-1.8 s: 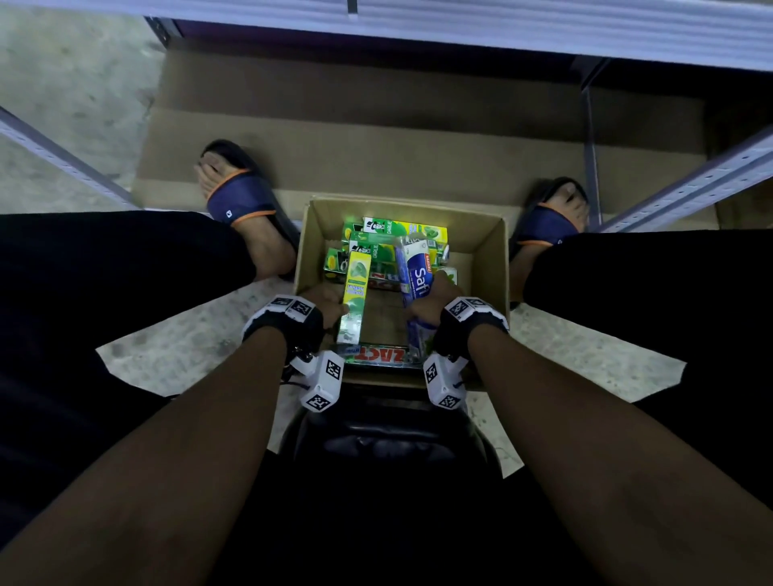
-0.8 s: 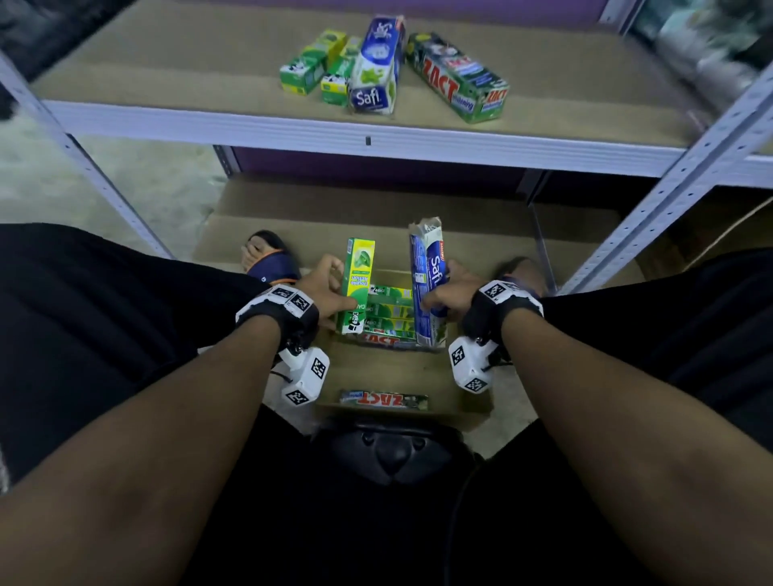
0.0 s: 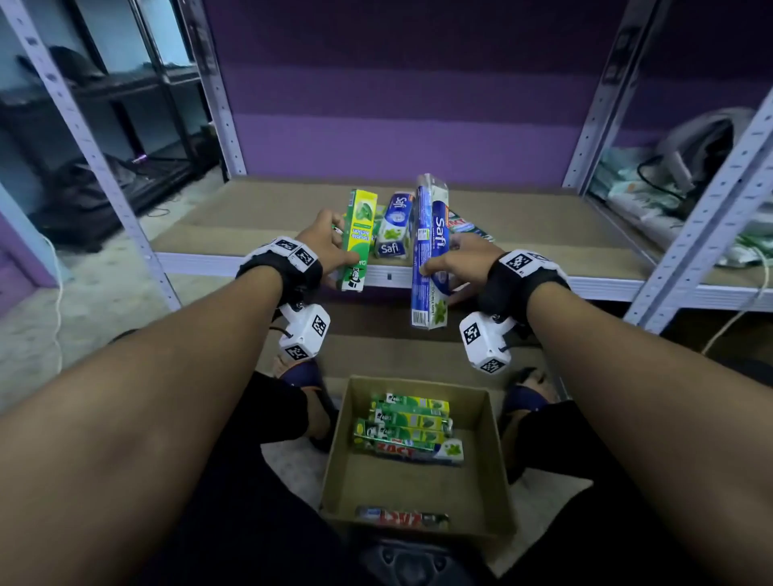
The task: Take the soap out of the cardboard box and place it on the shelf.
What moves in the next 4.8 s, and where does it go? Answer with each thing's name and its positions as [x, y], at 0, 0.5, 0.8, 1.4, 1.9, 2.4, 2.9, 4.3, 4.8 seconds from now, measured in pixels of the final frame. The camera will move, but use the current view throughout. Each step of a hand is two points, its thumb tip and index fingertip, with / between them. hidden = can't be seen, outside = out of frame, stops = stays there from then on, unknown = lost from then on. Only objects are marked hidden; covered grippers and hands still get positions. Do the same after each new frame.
green and yellow Darlie box: [358, 239] [325, 202] [325, 221] [322, 231] [316, 233] [316, 233] [316, 233] hidden hidden
blue and white Safi box: [430, 251] [385, 198] [364, 200] [344, 209] [350, 209] [350, 209] [350, 209] hidden hidden
left hand: [357, 260]/[344, 232] [315, 204]/[325, 183] [310, 215]/[329, 205] [318, 213]/[327, 211] [323, 210]/[320, 204] [350, 230]/[345, 216] [377, 316]/[376, 305] [393, 424]/[391, 405] [392, 419]/[391, 404]
right hand: [421, 272]/[424, 259] [378, 198]/[386, 201] [349, 196]/[363, 201] [336, 201]/[356, 211] [383, 211]/[384, 213] [433, 247]/[432, 237] [440, 329]/[438, 324] [426, 509]/[435, 511] unknown

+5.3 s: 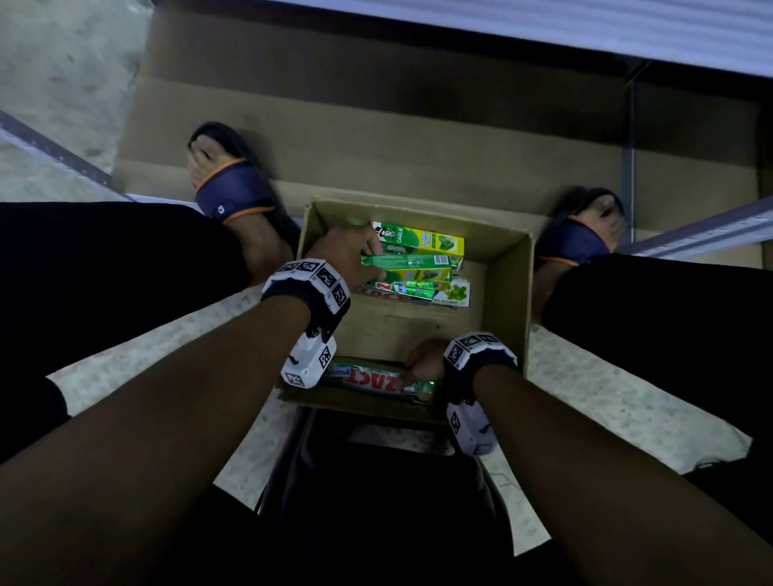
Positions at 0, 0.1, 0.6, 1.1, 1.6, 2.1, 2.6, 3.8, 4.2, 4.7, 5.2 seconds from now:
green and yellow Darlie box: [406, 262] [404, 261] [393, 256] [378, 265] [375, 288] [374, 288] [365, 293] [363, 264] outside hidden outside
shiny green and red Zact box: [380, 379] [381, 381] [404, 352] [430, 333] [428, 324] [427, 326] [431, 323] [470, 281] [577, 14] hidden outside
left hand: [383, 276]/[376, 255] [380, 276]/[377, 255] [374, 271]/[368, 257] [366, 292]/[365, 277] [368, 314]/[359, 295] [368, 312]/[359, 293] [358, 317]/[350, 300] [358, 297]/[337, 269] [338, 94]/[285, 15] unknown
right hand: [410, 367]/[419, 365] [409, 360]/[419, 363] [428, 380]/[428, 369] [435, 372]/[430, 350] [424, 360]/[427, 353] [407, 327]/[450, 294] [409, 330]/[431, 313] [433, 296]/[451, 269] [488, 35]/[538, 6] unknown

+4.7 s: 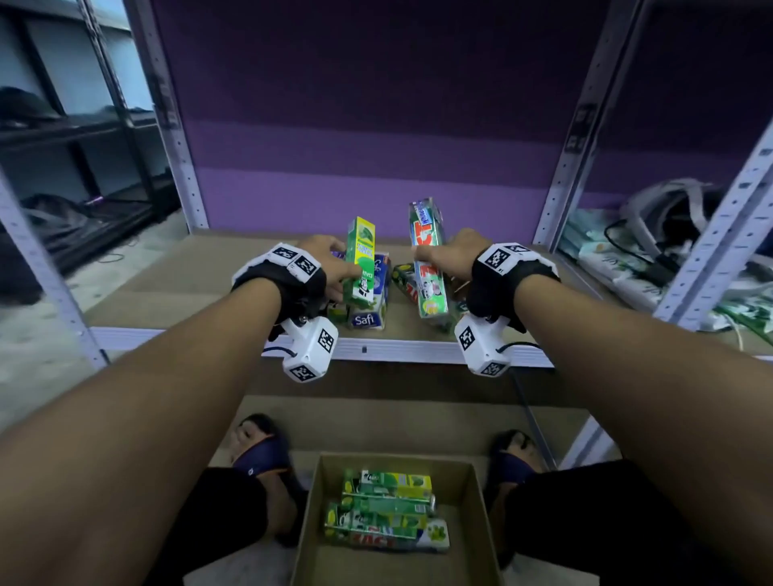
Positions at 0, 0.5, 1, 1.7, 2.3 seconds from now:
green and yellow Darlie box: [361, 262] [374, 269] stops
shiny green and red Zact box: [429, 260] [423, 273] stops
left hand: [364, 272]/[353, 252] [368, 272]/[367, 263] [370, 271]/[369, 258] [382, 295]/[384, 279] [383, 359]/[386, 343]
right hand: [411, 250]/[430, 264] [405, 257]/[431, 253] [406, 254]/[417, 252] [438, 289]/[436, 281] [430, 367]/[436, 358]

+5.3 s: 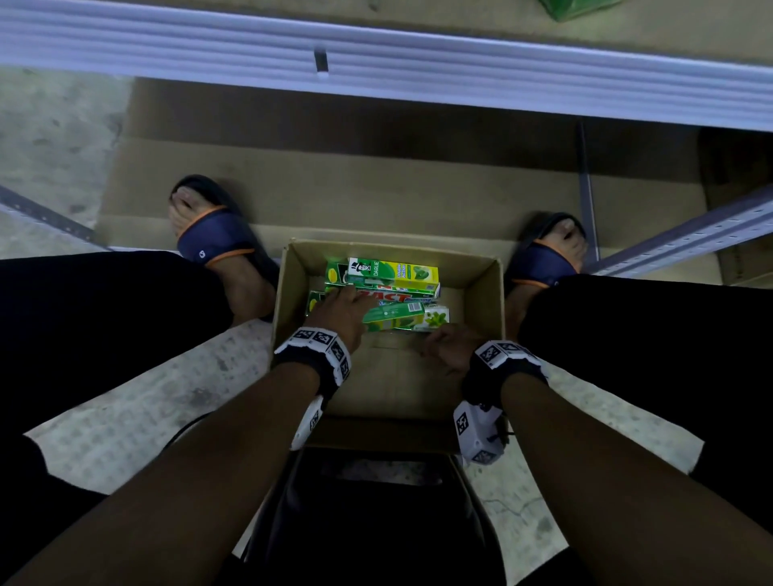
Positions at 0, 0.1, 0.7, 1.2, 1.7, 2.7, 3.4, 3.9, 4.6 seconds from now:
green and yellow Darlie box: hidden [384, 311] [359, 302] [361, 305] [349, 305] [346, 312] [350, 313] [347, 313] [344, 309]
green Zact whitening box: [384, 296] [384, 299] [386, 316] [385, 321] [385, 327] [411, 351] [409, 348] [413, 347] [424, 325]
right hand: [430, 346]/[430, 343] [428, 344]/[427, 341] [395, 318]/[399, 324] [397, 325]/[403, 331] [406, 327]/[418, 320] [424, 303]/[420, 286] [383, 344]/[417, 334] [393, 347]/[425, 328] [401, 332]/[417, 326]

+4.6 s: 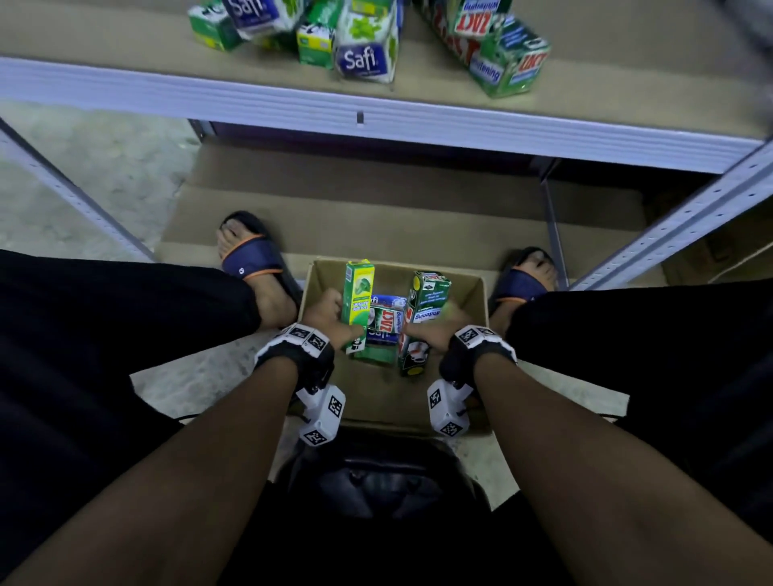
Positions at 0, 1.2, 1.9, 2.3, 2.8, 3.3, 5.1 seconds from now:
green and yellow Darlie box: [358, 306] [304, 24] outside outside outside hidden hidden
green Zact whitening box: [422, 323] [437, 60] outside outside outside outside hidden
left hand: [360, 331]/[346, 311] [310, 81]/[266, 12] outside outside outside outside [376, 306]/[374, 292]
right hand: [403, 328]/[416, 328] [402, 71]/[428, 71] outside outside outside outside [438, 313]/[438, 312]

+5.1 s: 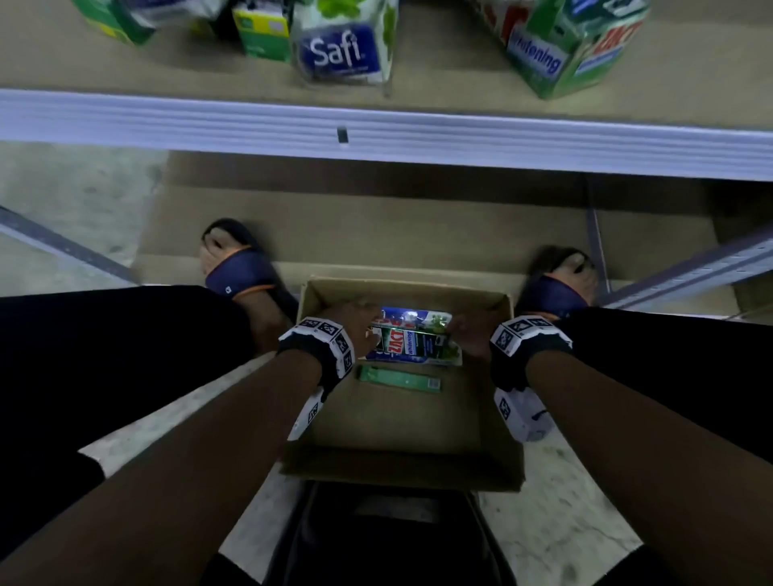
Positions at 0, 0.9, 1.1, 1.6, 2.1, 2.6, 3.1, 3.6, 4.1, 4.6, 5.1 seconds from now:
green Zact whitening box: [405, 343] [397, 345] [388, 349] [383, 362] [382, 369] [372, 363] [364, 359] [364, 362] [367, 365] [370, 355] [368, 347]
blue and white Safi box: [408, 319] [408, 319] [397, 318] [392, 326] [393, 331] [423, 349] [427, 372] [424, 371] [415, 368] [420, 367] [429, 359]
left hand: [382, 329]/[380, 309] [369, 355]/[378, 324] [362, 357]/[362, 331] [358, 375]/[350, 350] [359, 387]/[354, 364] [372, 380]/[360, 382] [368, 377]/[358, 381] [366, 374]/[353, 380] [372, 379]/[360, 385] [376, 383]/[370, 381] [377, 376]/[353, 354]
right hand: [455, 330]/[454, 325] [439, 332]/[444, 312] [437, 333]/[443, 315] [430, 343]/[446, 317] [429, 351]/[441, 328] [447, 370]/[455, 370] [439, 399]/[451, 407] [424, 373]/[427, 381] [405, 374]/[415, 371] [413, 383]/[426, 366] [421, 374]/[442, 350]

